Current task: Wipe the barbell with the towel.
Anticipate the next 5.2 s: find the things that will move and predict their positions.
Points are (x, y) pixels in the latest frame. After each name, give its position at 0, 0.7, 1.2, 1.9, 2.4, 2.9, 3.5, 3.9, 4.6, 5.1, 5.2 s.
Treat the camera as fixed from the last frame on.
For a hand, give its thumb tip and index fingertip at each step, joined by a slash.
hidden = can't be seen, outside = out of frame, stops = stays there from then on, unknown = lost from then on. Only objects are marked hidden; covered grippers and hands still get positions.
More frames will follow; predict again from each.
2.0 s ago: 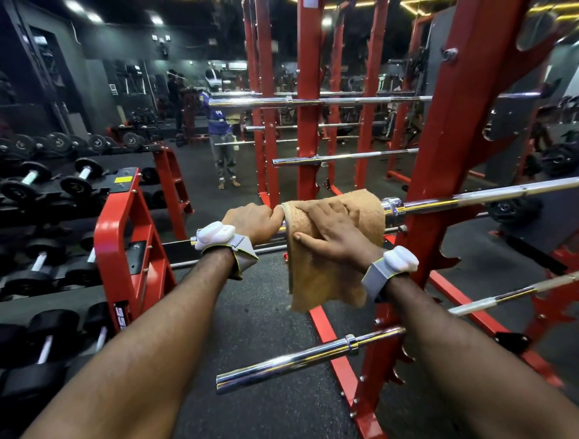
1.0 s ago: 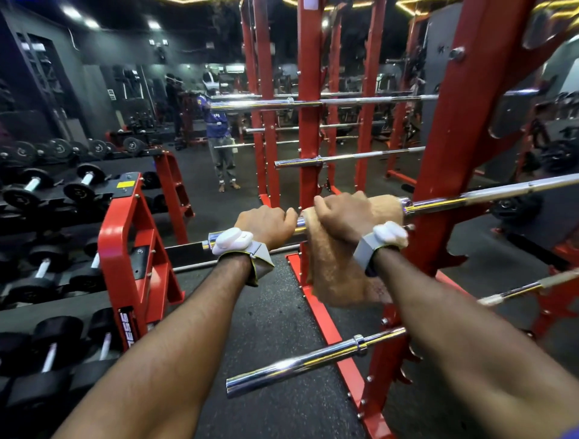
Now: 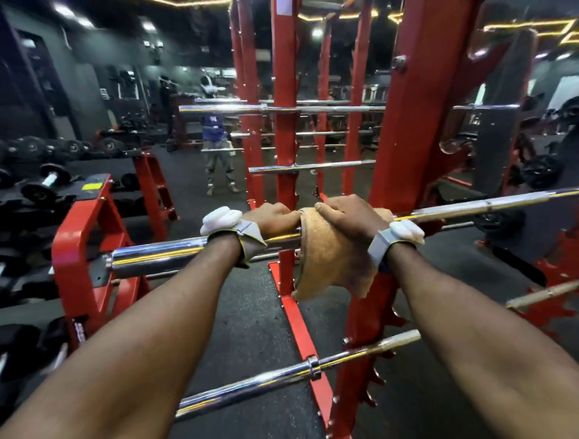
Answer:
tan towel: (342, 247) (345, 240) (353, 248) (357, 241) (356, 243) (367, 252) (370, 250) (355, 228) (351, 242) (293, 259) (285, 258)
left hand: (305, 212)/(290, 225) (310, 212)/(293, 223) (308, 210)/(293, 228) (304, 211)/(290, 228) (311, 212)/(297, 230) (305, 213)/(291, 226) (303, 211)/(289, 225) (307, 209)/(291, 226) (278, 200)/(286, 208) (253, 196)/(263, 196) (247, 194)/(260, 194)
right hand: (318, 204)/(333, 220) (331, 221)/(334, 216) (338, 204)/(339, 215) (345, 247)/(338, 204) (349, 250)/(339, 205) (354, 246)/(346, 226) (357, 247)/(350, 230) (359, 250)/(354, 218) (354, 229)/(333, 216) (254, 268)/(251, 225) (249, 269)/(242, 225)

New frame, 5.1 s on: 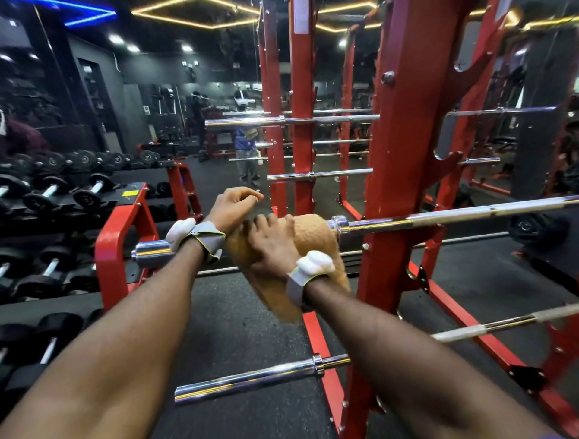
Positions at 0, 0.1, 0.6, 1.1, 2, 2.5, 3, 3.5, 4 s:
tan towel: (289, 258) (282, 257) (314, 249) (327, 249) (383, 234) (384, 240) (378, 245) (391, 244) (411, 244)
left hand: (254, 200)/(263, 200) (249, 199)/(261, 199) (254, 200)/(264, 199) (319, 200)/(327, 195) (369, 200)/(370, 200) (344, 202)/(334, 215) (352, 207)/(343, 222) (384, 204)/(377, 200) (433, 198)/(426, 192)
right hand: (254, 264)/(253, 226) (249, 265)/(245, 226) (273, 253)/(270, 223) (316, 254)/(315, 222) (366, 253)/(367, 223) (366, 251)/(363, 220) (358, 254)/(356, 220) (390, 238)/(383, 217) (421, 222)/(408, 188)

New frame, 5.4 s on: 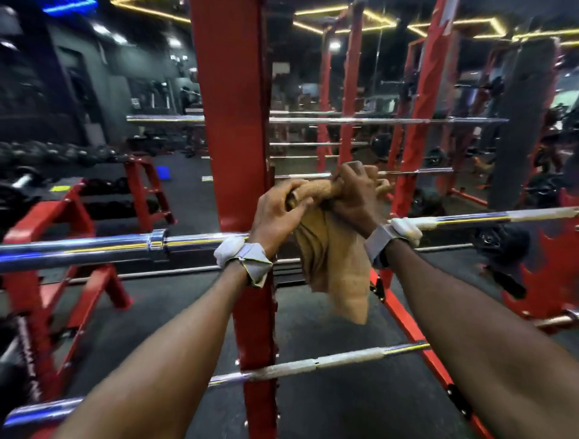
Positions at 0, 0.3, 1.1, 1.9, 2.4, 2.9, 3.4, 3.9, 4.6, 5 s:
tan towel: (335, 240) (334, 265) (324, 256) (331, 249) (338, 243) (319, 270) (312, 255) (381, 250) (385, 253) (387, 241)
left hand: (307, 205)/(304, 189) (260, 216)/(266, 214) (261, 222)/(261, 219) (263, 223)/(261, 221) (263, 223)/(256, 227) (264, 219)/(254, 226) (263, 212)/(261, 214) (314, 219)/(306, 223) (334, 213)/(316, 227) (335, 214)/(316, 230)
right hand: (327, 204)/(328, 186) (314, 219)/(304, 221) (301, 249)/(303, 230) (316, 242)/(310, 223) (299, 243)/(303, 228) (286, 216)/(278, 210) (276, 217)/(285, 231) (345, 212)/(349, 223) (341, 212)/(348, 224) (355, 215)/(362, 227)

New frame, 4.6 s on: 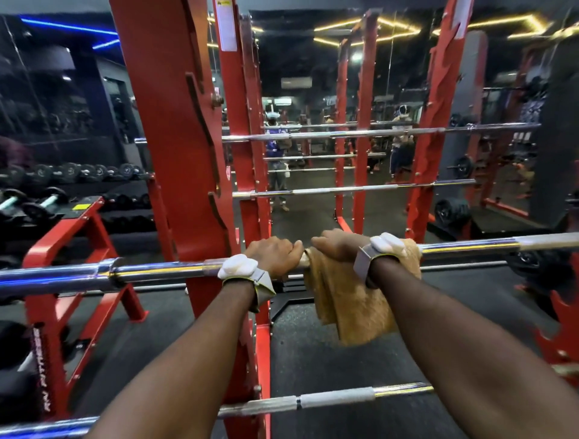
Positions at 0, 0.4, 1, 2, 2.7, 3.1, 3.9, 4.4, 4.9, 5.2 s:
tan towel: (360, 285) (356, 273) (361, 276) (355, 283) (352, 281) (391, 269) (391, 275) (435, 272) (490, 261) (470, 269)
left hand: (300, 240)/(285, 254) (301, 241)/(285, 257) (302, 239)/(287, 256) (299, 239)/(285, 256) (301, 238)/(288, 252) (301, 240)/(285, 260) (296, 244)/(286, 251) (392, 240)/(380, 252) (397, 234)/(388, 242) (401, 231)/(384, 245)
right hand: (310, 239)/(323, 250) (320, 243)/(331, 256) (326, 248)/(332, 259) (310, 269)/(317, 252) (309, 270)/(314, 265) (343, 272)/(357, 252) (352, 268)/(361, 249) (394, 268)/(403, 247) (442, 261)/(450, 244) (423, 260)/(425, 247)

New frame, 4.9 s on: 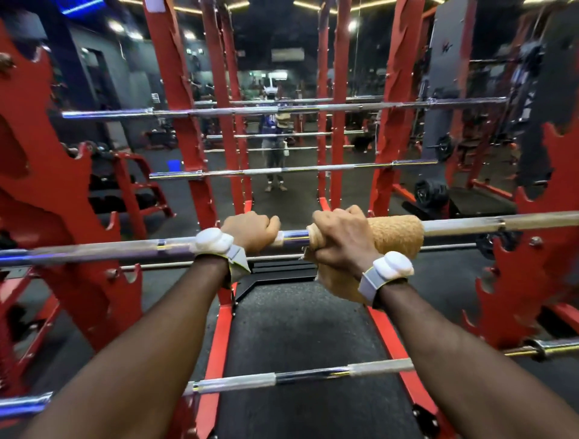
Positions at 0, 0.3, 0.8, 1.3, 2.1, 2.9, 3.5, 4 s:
tan towel: (362, 250) (339, 259) (331, 264) (344, 263) (343, 266) (383, 249) (363, 259) (328, 256)
right hand: (316, 250)/(323, 231) (294, 249)/(294, 234) (289, 250)/(293, 239) (308, 250)/(314, 236) (295, 249)/(300, 235) (350, 249)/(355, 230) (339, 258)/(341, 230) (293, 252)/(291, 239)

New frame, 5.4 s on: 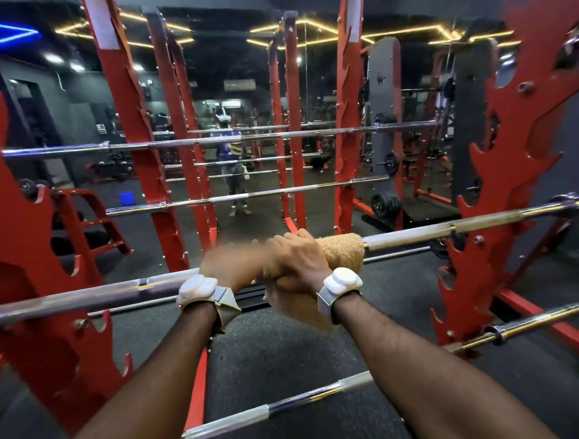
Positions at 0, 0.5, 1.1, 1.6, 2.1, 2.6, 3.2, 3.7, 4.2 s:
tan towel: (313, 273) (356, 270) (469, 244) (447, 251) (444, 247) (423, 248) (476, 237) (476, 233) (492, 251)
left hand: (256, 241)/(248, 259) (291, 228)/(289, 248) (397, 224)/(381, 239) (394, 222)/(376, 241) (390, 217)/(377, 229) (392, 213)/(393, 218) (430, 215)/(407, 232) (431, 217)/(413, 237) (432, 216)/(410, 236)
right hand: (284, 278)/(280, 258) (330, 266)/(328, 248) (444, 245)/(439, 228) (413, 251)/(414, 236) (405, 248)/(404, 235) (395, 252)/(386, 233) (439, 245)/(443, 229) (446, 245)/(448, 226) (476, 236)/(470, 220)

